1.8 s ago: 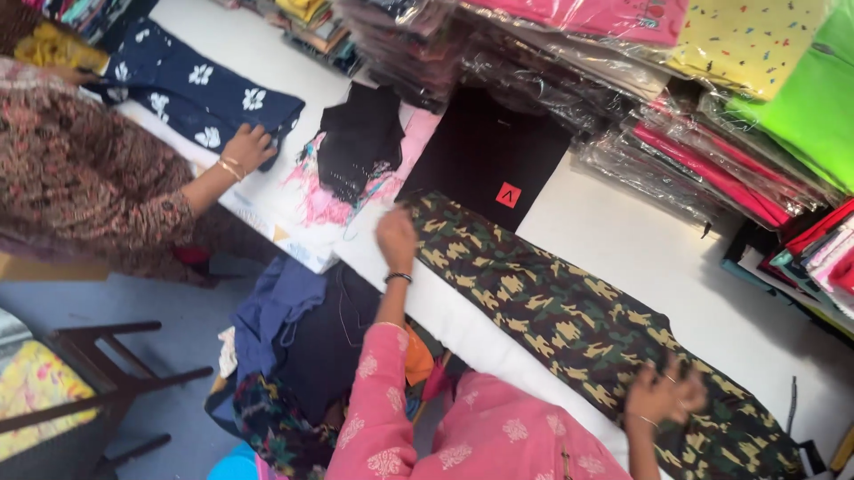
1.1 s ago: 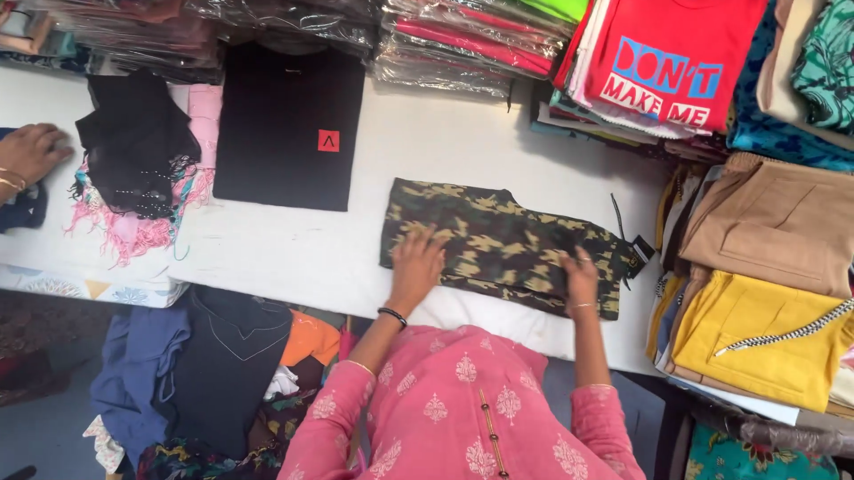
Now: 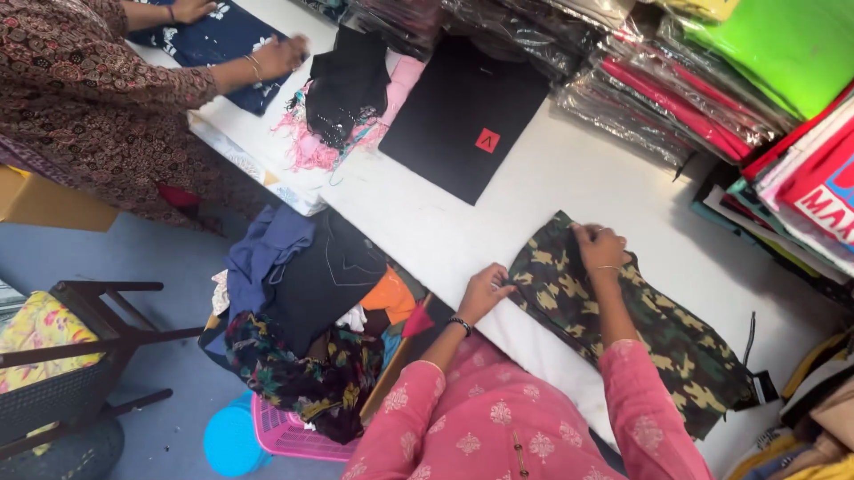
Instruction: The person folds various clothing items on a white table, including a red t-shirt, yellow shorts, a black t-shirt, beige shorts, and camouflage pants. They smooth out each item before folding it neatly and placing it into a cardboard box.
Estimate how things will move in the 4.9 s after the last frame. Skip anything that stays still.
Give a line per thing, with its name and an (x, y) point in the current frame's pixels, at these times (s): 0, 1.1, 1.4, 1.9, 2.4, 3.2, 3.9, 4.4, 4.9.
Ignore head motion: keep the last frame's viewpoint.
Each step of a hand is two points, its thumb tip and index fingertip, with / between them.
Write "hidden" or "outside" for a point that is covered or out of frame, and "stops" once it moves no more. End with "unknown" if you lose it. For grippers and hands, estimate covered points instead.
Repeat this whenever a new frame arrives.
camouflage pants: (621, 320) (634, 321) (653, 336) (677, 339) (755, 230) (591, 302) (585, 256) (582, 261) (581, 264)
left hand: (514, 289)/(504, 275) (555, 304)/(552, 282) (582, 315)/(585, 297) (606, 304)/(615, 292) (759, 99)/(748, 87) (535, 362)/(538, 367) (557, 223)/(556, 212) (508, 281)/(505, 274) (507, 283)/(501, 287)
right hand: (579, 230)/(588, 231) (625, 352)/(671, 330) (576, 320)/(603, 300) (696, 352)/(701, 330) outside (621, 422)/(612, 403) (640, 232)/(645, 219) (635, 316)/(643, 313) (632, 332)/(635, 327)

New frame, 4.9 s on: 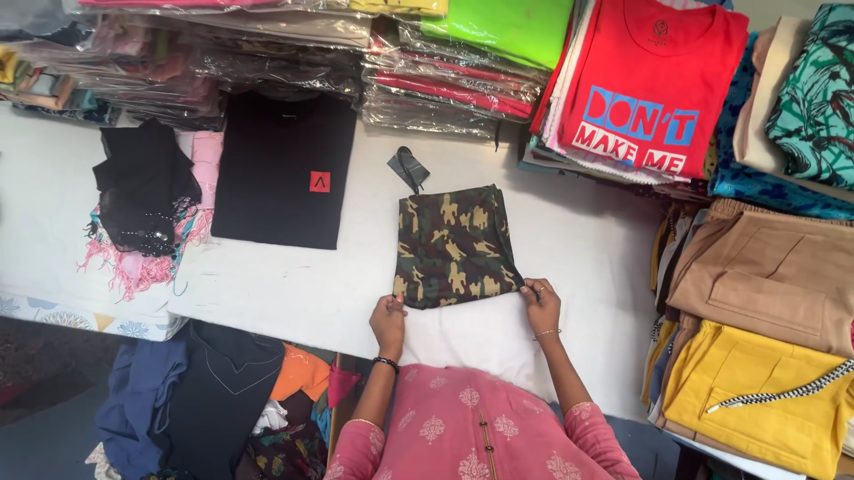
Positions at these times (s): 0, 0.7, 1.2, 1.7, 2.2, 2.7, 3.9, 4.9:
camouflage pants: (456, 247) (455, 243) (452, 244) (510, 296) (513, 317) (519, 328) (645, 245) (820, 115)
left hand: (401, 295)/(399, 300) (426, 269)/(392, 255) (436, 227)/(428, 224) (473, 294)/(477, 280) (486, 302)/(482, 300) (499, 318)/(484, 305) (664, 221)/(668, 146) (744, 208)/(831, 163)
right hand: (523, 287)/(524, 281) (490, 243)/(522, 222) (475, 247)/(472, 224) (535, 341)/(544, 304) (547, 348)/(545, 330) (550, 367)/(544, 332) (774, 293)/(778, 236) outside

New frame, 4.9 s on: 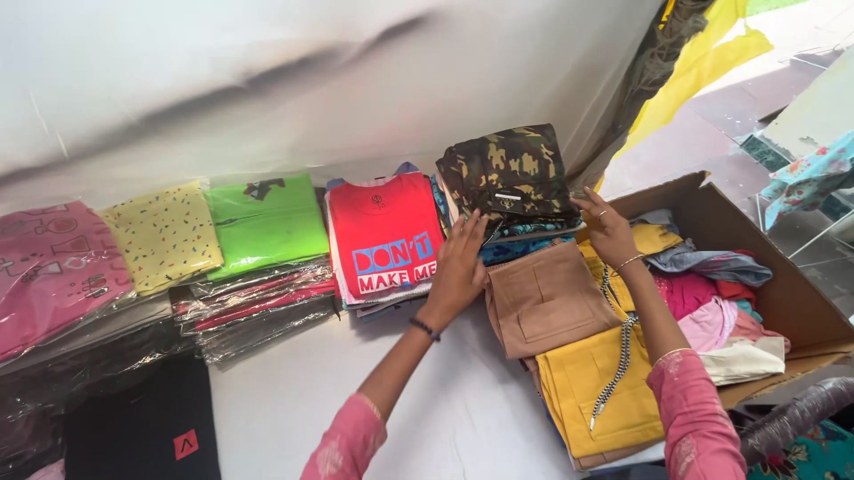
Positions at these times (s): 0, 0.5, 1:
right hand: (598, 230)/(574, 201) (567, 356)/(557, 344) (696, 368)/(686, 358)

